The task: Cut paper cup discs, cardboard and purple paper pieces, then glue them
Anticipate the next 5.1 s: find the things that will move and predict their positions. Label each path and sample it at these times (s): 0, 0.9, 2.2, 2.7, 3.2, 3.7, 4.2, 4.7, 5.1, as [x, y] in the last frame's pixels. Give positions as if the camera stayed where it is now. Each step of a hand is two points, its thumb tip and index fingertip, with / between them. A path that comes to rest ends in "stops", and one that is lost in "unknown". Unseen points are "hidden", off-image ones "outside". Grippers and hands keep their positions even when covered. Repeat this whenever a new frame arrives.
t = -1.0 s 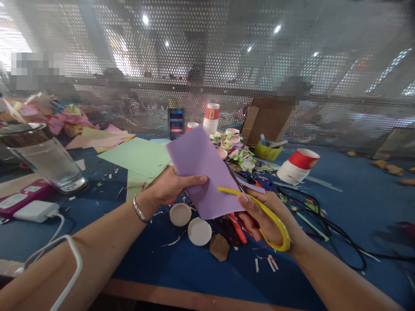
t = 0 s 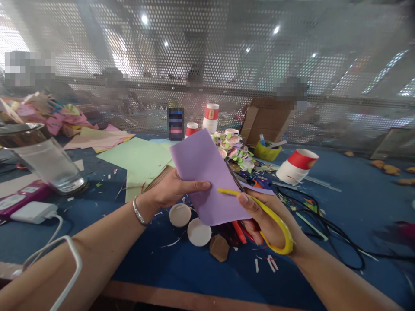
folded purple paper sheet: [207, 177] [213, 182] [213, 183] [213, 184] [219, 191] [219, 193] [220, 194] [222, 196] [223, 196]
left hand: [209, 186]/[211, 172] [216, 192]/[216, 175] [215, 192]/[218, 175] [214, 191]/[217, 175] [220, 200]/[224, 180] [221, 200]/[223, 179] [221, 202]/[225, 182] [223, 204]/[226, 186] [223, 205]/[227, 188]
right hand: [233, 194]/[240, 217] [239, 192]/[240, 219] [232, 200]/[224, 199] [237, 193]/[222, 194] [242, 193]/[236, 209] [241, 193]/[232, 205] [239, 195]/[223, 192] [244, 193]/[236, 208] [241, 195]/[230, 202]

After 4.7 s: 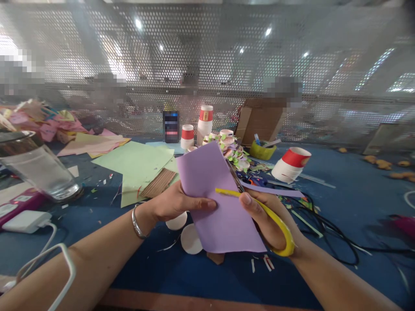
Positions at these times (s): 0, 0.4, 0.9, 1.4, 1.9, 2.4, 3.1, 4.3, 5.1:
folded purple paper sheet: [216, 198] [217, 198] [217, 197] [218, 197] [220, 196] [222, 204] [188, 172] [204, 222] [205, 209]
yellow-handled scissors: [254, 202] [254, 202] [253, 202] [252, 198] [255, 199] [257, 199] hidden [253, 234] [253, 234]
left hand: [216, 206]/[220, 187] [216, 206]/[221, 189] [216, 205]/[222, 190] [218, 204]/[222, 188] [220, 204]/[222, 187] [223, 205]/[226, 188] [193, 174]/[193, 163] [205, 194]/[215, 192] [207, 181]/[210, 181]
right hand: [235, 194]/[229, 209] [232, 196]/[223, 204] [231, 196]/[219, 201] [233, 194]/[218, 189] [234, 193]/[221, 194] [237, 193]/[221, 185] unknown

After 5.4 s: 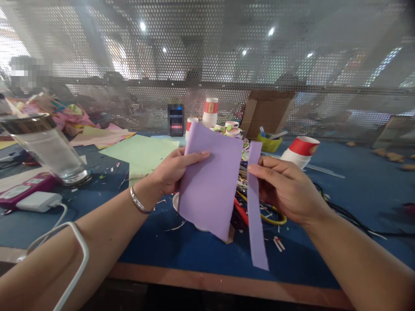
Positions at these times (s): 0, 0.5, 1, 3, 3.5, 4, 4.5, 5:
folded purple paper sheet: [209, 180] [182, 153] [169, 163] [167, 170] stops
purple paper strip: [254, 205] [257, 195] [252, 197] [249, 199] [243, 207] [228, 186] [231, 165] [231, 162]
left hand: [213, 155]/[213, 158] [178, 140]/[170, 134] [169, 159]/[159, 139] unknown
right hand: [246, 165]/[253, 178] [250, 161]/[255, 174] [245, 165]/[254, 183] [240, 170]/[252, 186] [232, 178]/[247, 193] [233, 185]/[229, 179] [230, 183]/[231, 186] [231, 179]/[233, 184]

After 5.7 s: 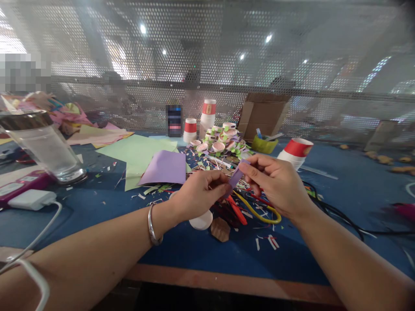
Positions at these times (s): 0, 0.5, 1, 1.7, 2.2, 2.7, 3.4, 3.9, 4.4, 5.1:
yellow-handled scissors: [255, 207] [255, 207] [255, 207] [255, 207] [255, 207] [255, 207] [255, 207] [249, 209] [251, 207] [247, 182]
purple paper strip: [237, 175] [237, 178] [237, 184] [235, 184] [224, 163] [213, 163] [207, 159] [208, 164] stops
left hand: [233, 187]/[230, 195] [237, 197]/[232, 196] [238, 202]/[235, 203] [232, 202]/[235, 193] [221, 160]/[217, 164] [226, 169]/[226, 171] [217, 166]/[219, 171] [216, 168]/[221, 172] [216, 169]/[220, 171] [220, 166]/[219, 170]
right hand: [237, 165]/[241, 173] [238, 166]/[244, 176] [239, 166]/[243, 176] [241, 163]/[247, 176] [241, 164]/[246, 178] [229, 175]/[239, 191] [245, 194]/[251, 200] [251, 201]/[250, 202] [258, 202]/[257, 203] [244, 184]/[243, 177]

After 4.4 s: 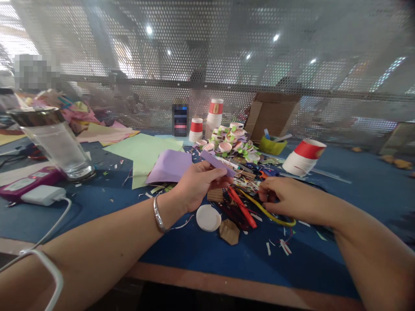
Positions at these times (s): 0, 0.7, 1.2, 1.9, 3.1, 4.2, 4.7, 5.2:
yellow-handled scissors: [265, 210] [263, 183] [254, 176] [256, 173] [267, 177] [271, 167] [267, 167] [257, 172]
purple paper strip: [217, 164] [216, 162] [224, 169] [215, 162] [229, 163] [228, 169] [243, 181] [226, 173]
left hand: [226, 169]/[230, 171] [229, 167]/[228, 171] [235, 178]/[237, 177] [219, 160]/[221, 164] [222, 173]/[226, 178] [224, 180]/[226, 186] [242, 190]/[241, 196] [232, 163]/[232, 169]
right hand: [267, 205]/[267, 206] [254, 186]/[252, 178] [242, 181]/[242, 167] [243, 175]/[245, 168] [253, 174]/[248, 188] [248, 172]/[255, 170] [243, 177]/[252, 165] [239, 184]/[245, 169]

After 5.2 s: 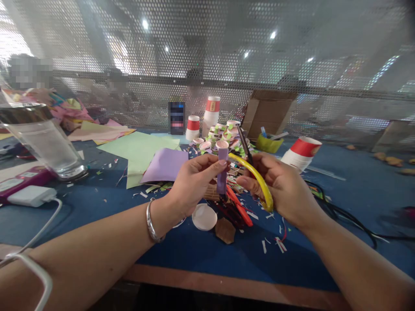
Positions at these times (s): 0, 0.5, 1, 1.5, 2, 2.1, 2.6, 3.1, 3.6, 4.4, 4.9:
yellow-handled scissors: [252, 170] [249, 183] [252, 183] [253, 183] [253, 183] [254, 182] [256, 182] [254, 185] [252, 188] [248, 192] [250, 195]
purple paper strip: [222, 171] [225, 174] [229, 178] [225, 176] [221, 169] [221, 168] [222, 160] [221, 160] [217, 162] [216, 168] hidden
left hand: [228, 161]/[227, 168] [233, 164]/[232, 171] [237, 166]/[232, 174] [233, 166]/[229, 173] [230, 165]/[226, 172] [228, 165]/[227, 170] [226, 162]/[225, 167] [223, 162]/[219, 167] [216, 166]/[213, 170] [217, 170]/[211, 174] [213, 170]/[210, 174]
right hand: [235, 182]/[241, 167] [231, 187]/[235, 179] [231, 184]/[238, 184] [231, 182]/[245, 189] [233, 182]/[249, 192] [234, 181]/[249, 191] [234, 182]/[249, 191] [234, 186]/[246, 193] [233, 187]/[249, 197] [230, 190]/[240, 196] [232, 187]/[240, 194]

